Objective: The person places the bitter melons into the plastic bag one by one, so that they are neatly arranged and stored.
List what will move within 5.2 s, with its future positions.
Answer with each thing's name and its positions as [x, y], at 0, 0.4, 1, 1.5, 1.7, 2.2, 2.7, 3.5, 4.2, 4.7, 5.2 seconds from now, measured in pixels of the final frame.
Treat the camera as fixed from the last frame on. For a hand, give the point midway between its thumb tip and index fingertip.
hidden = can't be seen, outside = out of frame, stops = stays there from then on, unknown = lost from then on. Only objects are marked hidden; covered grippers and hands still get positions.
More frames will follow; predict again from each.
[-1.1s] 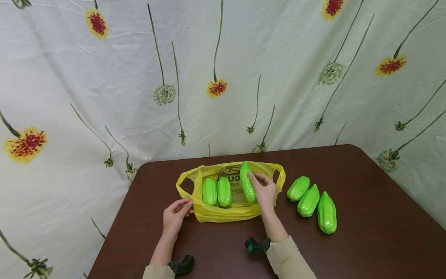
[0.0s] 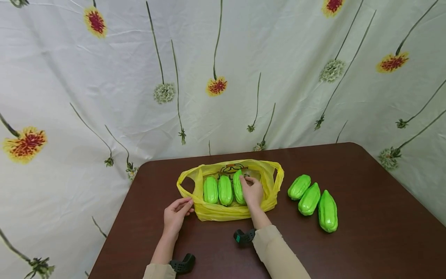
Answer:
right hand: [234, 176] [233, 179] [238, 174] [249, 166] [257, 163] [280, 162] [304, 168] [323, 179] [322, 187] [321, 191] [321, 193]

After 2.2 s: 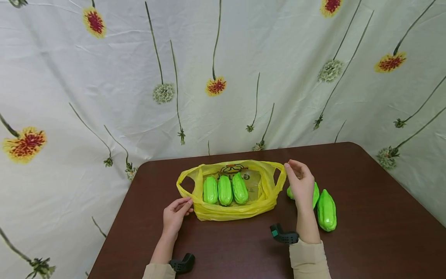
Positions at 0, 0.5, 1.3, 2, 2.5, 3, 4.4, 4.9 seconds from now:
green bitter melon: [326, 211] [326, 211] [326, 211] [326, 211] [326, 211] [326, 209] [310, 189] [297, 185]
right hand: [279, 162] [303, 167] [322, 179] [321, 186] [320, 190] [319, 192] [304, 169] [289, 164]

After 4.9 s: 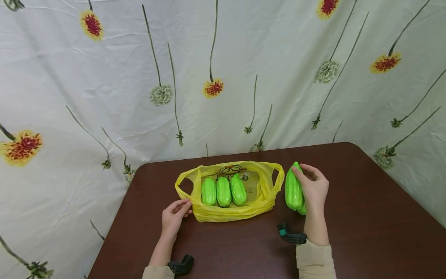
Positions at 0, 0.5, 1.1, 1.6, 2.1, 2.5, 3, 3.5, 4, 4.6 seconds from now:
green bitter melon: [294, 187] [271, 181] [255, 180] [252, 183] stops
right hand: [287, 165] [262, 160] [243, 160] [240, 165] [239, 167] [240, 169] [242, 165] [253, 159] [282, 159] [300, 167]

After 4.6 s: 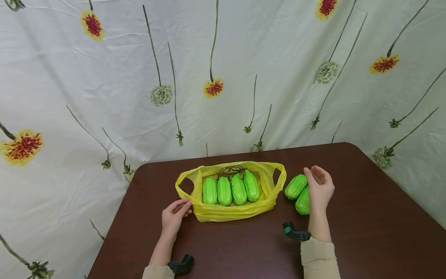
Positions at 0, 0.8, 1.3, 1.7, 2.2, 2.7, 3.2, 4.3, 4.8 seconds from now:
green bitter melon: [303, 202] [303, 202] [303, 202] [306, 199] [307, 195] [306, 191] [300, 185] [254, 172] [231, 180]
right hand: [300, 167] [304, 178] [302, 183] [302, 183] [305, 180] [304, 175] [297, 168] [249, 152] [224, 161]

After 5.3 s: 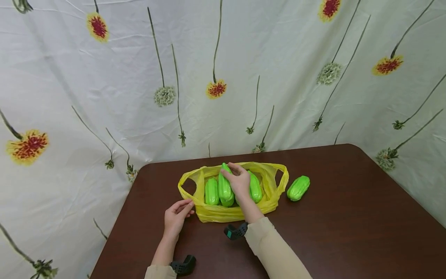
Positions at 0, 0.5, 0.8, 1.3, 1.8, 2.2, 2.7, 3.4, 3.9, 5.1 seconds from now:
right hand: [216, 166] [212, 169] [210, 170] [210, 169] [218, 166] [226, 160] [246, 157] [278, 159] [292, 163] [295, 181]

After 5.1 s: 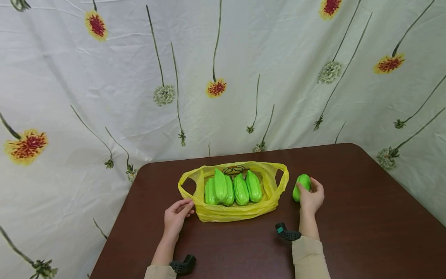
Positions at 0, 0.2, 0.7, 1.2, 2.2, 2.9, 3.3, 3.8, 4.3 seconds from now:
green bitter melon: [301, 188] [302, 188] [301, 186] [304, 178] [292, 165] [262, 168] [251, 176] [247, 180] [246, 183]
right hand: [295, 181] [296, 183] [296, 183] [298, 174] [286, 161] [254, 166] [243, 171] [239, 175] [238, 177]

